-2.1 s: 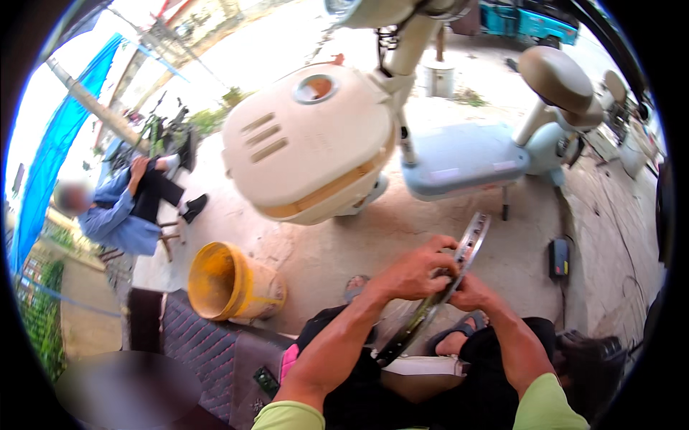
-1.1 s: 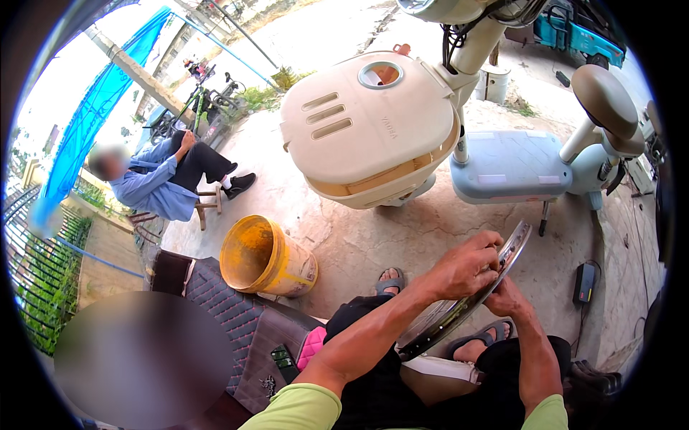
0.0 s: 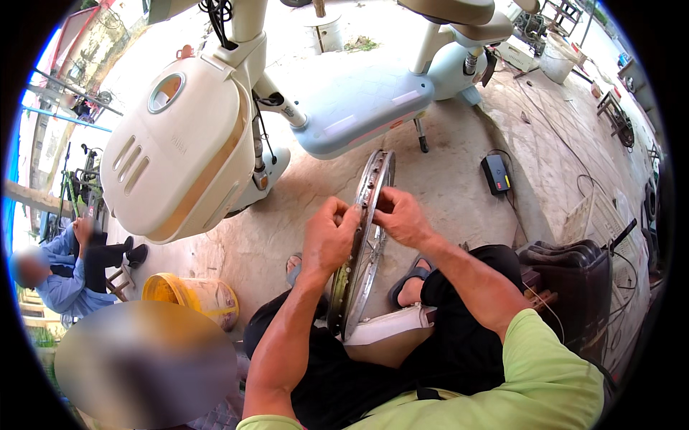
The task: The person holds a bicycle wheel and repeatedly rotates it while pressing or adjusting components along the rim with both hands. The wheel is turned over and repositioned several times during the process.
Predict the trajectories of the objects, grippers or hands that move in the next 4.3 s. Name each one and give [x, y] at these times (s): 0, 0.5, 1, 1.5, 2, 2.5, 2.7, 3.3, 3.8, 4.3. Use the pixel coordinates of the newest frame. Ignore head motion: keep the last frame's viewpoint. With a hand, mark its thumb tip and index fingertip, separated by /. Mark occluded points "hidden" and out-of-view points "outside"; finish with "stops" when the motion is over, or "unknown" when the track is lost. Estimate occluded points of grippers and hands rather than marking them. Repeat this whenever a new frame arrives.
silver spoked bicycle wheel rim: [362, 247] [360, 246] [364, 255] [364, 254] [360, 253] [365, 245] [366, 236] stops
left hand: [356, 208]/[350, 216] [351, 206]/[348, 216] [363, 204]/[361, 213] [361, 203]/[360, 212] [356, 203]/[356, 211] [362, 206]/[361, 215] [362, 214]/[360, 221] [355, 222]/[355, 214] [354, 223]/[351, 215] [360, 224]/[355, 218]
right hand: [365, 211]/[366, 202] [363, 210]/[364, 206] [370, 203]/[374, 198] [370, 199]/[370, 197] [370, 201]/[365, 203] [367, 206]/[372, 202] [366, 215]/[371, 209] [353, 226]/[354, 216] [348, 228]/[350, 215] [349, 227]/[349, 214]

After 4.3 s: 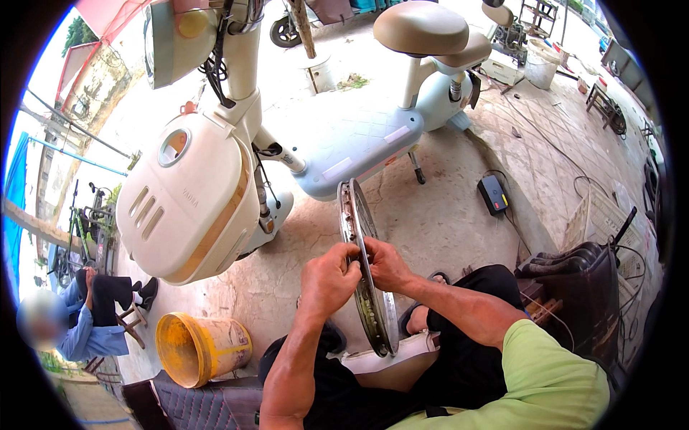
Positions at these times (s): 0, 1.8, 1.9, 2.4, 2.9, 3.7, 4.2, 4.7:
left hand: [358, 262]/[353, 256] [355, 272]/[351, 265] stops
right hand: [350, 264]/[349, 253] [349, 279]/[346, 265] [349, 278]/[346, 265] [349, 278]/[346, 266] stops

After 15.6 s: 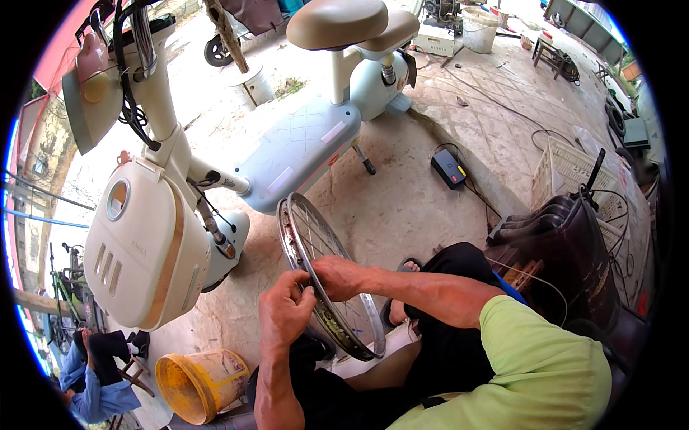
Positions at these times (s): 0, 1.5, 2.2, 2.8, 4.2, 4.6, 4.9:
left hand: [311, 287]/[306, 283] [311, 289]/[306, 284] [311, 289]/[306, 284] [310, 289]/[305, 283] [312, 287]/[308, 280] [315, 285]/[311, 281] [285, 275]/[284, 273]

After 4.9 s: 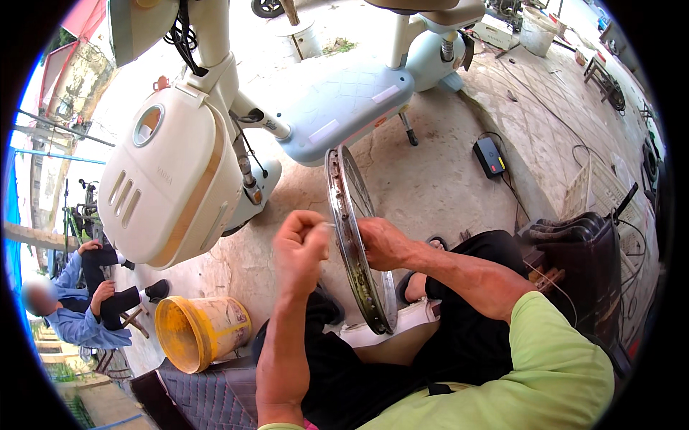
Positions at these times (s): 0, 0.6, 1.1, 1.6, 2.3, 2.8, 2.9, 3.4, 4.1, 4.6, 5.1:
left hand: [324, 225]/[323, 223] [337, 211]/[331, 212] [330, 210]/[327, 212] stops
right hand: [351, 250]/[348, 238] [369, 241]/[362, 229] [345, 222]/[343, 215] [342, 226]/[339, 219] [348, 223]/[344, 219] [342, 227]/[339, 220] [342, 226]/[336, 221] [343, 224]/[338, 218] [342, 226]/[336, 222] stops

